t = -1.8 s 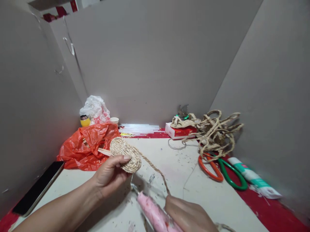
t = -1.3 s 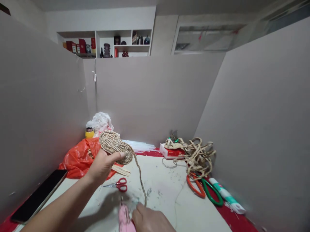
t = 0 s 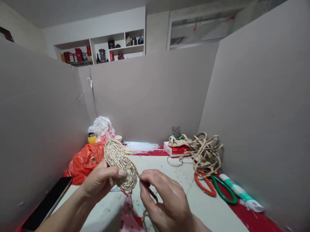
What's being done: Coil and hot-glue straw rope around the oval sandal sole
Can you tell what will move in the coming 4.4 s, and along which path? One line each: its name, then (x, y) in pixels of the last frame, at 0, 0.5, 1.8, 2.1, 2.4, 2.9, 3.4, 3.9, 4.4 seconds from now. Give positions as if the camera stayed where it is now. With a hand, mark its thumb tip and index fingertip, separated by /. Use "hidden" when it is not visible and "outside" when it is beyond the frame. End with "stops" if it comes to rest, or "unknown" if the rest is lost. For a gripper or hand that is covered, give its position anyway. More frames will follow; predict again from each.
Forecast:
oval woven straw sandal sole: (121, 164) (119, 161) (120, 164) (120, 163) (119, 165) (117, 166) (122, 179) (146, 176) (135, 181)
braided straw rope strand: (147, 186) (144, 184) (140, 194) (137, 192) (137, 194) (135, 194) (141, 199) (165, 198) (152, 208)
left hand: (126, 173)/(129, 163) (127, 167)/(129, 154) (129, 165)/(125, 150) (129, 165)/(126, 153) (130, 169)/(126, 156) (129, 168)/(128, 164) (137, 183)/(136, 169) (130, 158)/(134, 153) (143, 181)/(141, 184)
right hand: (145, 185)/(138, 183) (146, 181)/(143, 179) (140, 183)/(142, 184) (139, 182)/(141, 182) (139, 180)/(147, 182) (138, 179)/(140, 176) (142, 175)/(145, 171) (158, 168)/(158, 164) (146, 183)/(142, 181)

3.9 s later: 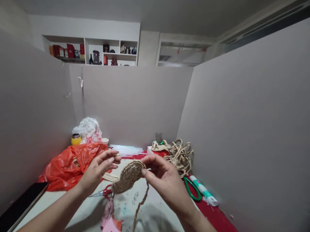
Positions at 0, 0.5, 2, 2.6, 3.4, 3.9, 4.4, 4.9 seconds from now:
oval woven straw sandal sole: (129, 177) (119, 182) (115, 191) (117, 190) (113, 190) (109, 184) (75, 146) (83, 150)
braided straw rope strand: (144, 197) (131, 207) (129, 207) (129, 205) (129, 199) (129, 192) (130, 173) (125, 169)
left hand: (115, 160)/(119, 155) (126, 182)/(124, 185) (119, 177)/(120, 174) (123, 180)/(123, 167) (117, 173)/(116, 174) (110, 161)/(111, 164) (65, 134)/(67, 133) (74, 135)/(76, 135)
right hand: (141, 169)/(141, 165) (129, 184)/(125, 181) (123, 184)/(124, 180) (125, 182)/(126, 176) (128, 182)/(126, 177) (123, 181)/(123, 174) (125, 180)/(124, 175) unknown

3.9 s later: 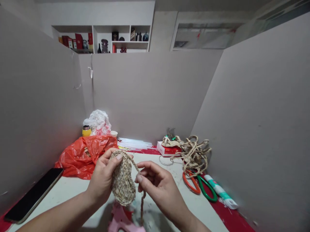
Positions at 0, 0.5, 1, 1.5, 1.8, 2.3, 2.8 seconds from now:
oval woven straw sandal sole: (123, 178) (87, 137) (95, 141) (118, 168) (124, 173) (125, 173) (129, 166)
braided straw rope strand: (143, 187) (143, 167) (138, 163) (133, 159) (137, 168) (139, 182) (140, 165)
left hand: (124, 155)/(124, 157) (77, 125)/(79, 124) (86, 126)/(88, 126) (121, 149)/(120, 151) (126, 155)/(124, 158) (127, 155)/(125, 158) (134, 159)/(137, 159)

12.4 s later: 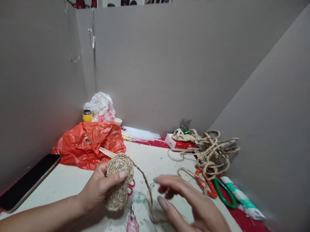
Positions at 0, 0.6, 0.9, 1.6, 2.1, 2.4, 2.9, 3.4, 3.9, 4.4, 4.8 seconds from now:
oval woven straw sandal sole: (119, 182) (119, 181) (120, 184) (121, 190) (121, 189) (121, 190) (121, 189) (119, 187) (118, 187) (114, 182) (113, 179)
braided straw rope strand: (148, 185) (136, 176) (139, 180) (141, 183) (141, 189) (138, 193) (139, 204) (139, 202) (135, 203) (134, 196) (132, 194)
left hand: (128, 172)/(126, 179) (126, 175)/(126, 180) (127, 178)/(128, 182) (129, 183)/(130, 187) (129, 181)/(129, 185) (129, 181)/(130, 184) (128, 180)/(131, 183) (125, 173)/(126, 178) (124, 173)/(124, 177) (121, 167)/(124, 174) (123, 175)/(126, 170)
right hand: (162, 192)/(157, 176) (141, 182)/(137, 178) (144, 184)/(141, 177) (145, 186)/(139, 183) (144, 184)/(136, 180) (140, 186)/(138, 180) (143, 183)/(141, 178) (144, 187)/(140, 182) (141, 196)/(137, 187) (138, 203)/(130, 184) (140, 198)/(135, 183)

